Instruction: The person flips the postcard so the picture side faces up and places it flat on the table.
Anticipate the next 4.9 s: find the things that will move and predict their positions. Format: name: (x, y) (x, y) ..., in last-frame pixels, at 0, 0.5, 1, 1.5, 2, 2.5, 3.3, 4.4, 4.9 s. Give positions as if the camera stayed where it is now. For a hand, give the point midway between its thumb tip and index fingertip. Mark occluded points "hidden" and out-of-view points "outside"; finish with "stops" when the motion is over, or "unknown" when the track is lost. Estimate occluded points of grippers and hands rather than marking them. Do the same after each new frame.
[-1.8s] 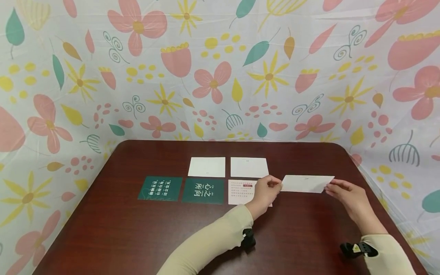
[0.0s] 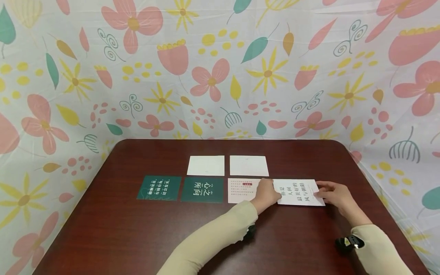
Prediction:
left hand: (283, 193) (284, 194) (284, 195) (286, 185) (266, 171) (235, 157) (203, 151) (194, 157) (195, 158)
right hand: (324, 189) (323, 191) (323, 192) (324, 186) (307, 171) (280, 162) (239, 156) (230, 161) (231, 159)

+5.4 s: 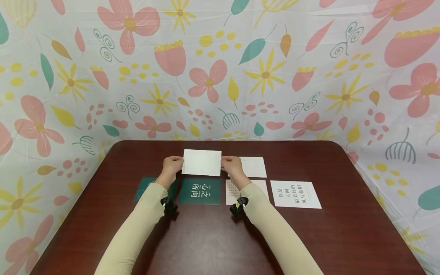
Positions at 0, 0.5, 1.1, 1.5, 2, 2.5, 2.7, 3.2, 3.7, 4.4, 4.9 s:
left hand: (190, 159) (190, 156) (189, 154) (189, 154) (193, 158) (194, 161) (194, 162) (195, 165) (196, 166) (195, 161) (208, 159)
right hand: (229, 159) (229, 157) (228, 154) (228, 156) (228, 158) (227, 160) (227, 161) (226, 163) (226, 164) (231, 158) (241, 155)

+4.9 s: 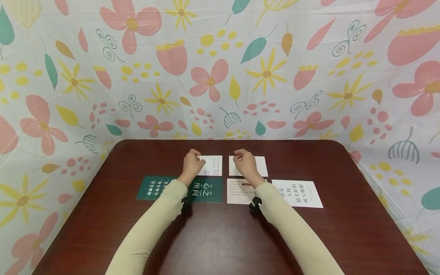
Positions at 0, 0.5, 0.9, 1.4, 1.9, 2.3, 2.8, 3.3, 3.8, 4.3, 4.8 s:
left hand: (209, 158) (229, 158) (238, 160) (240, 161) (240, 161) (238, 161) (235, 161) (235, 159) stops
right hand: (242, 154) (259, 153) (267, 157) (267, 161) (269, 160) (272, 161) (274, 162) (272, 158) (274, 155) (276, 152) (273, 155)

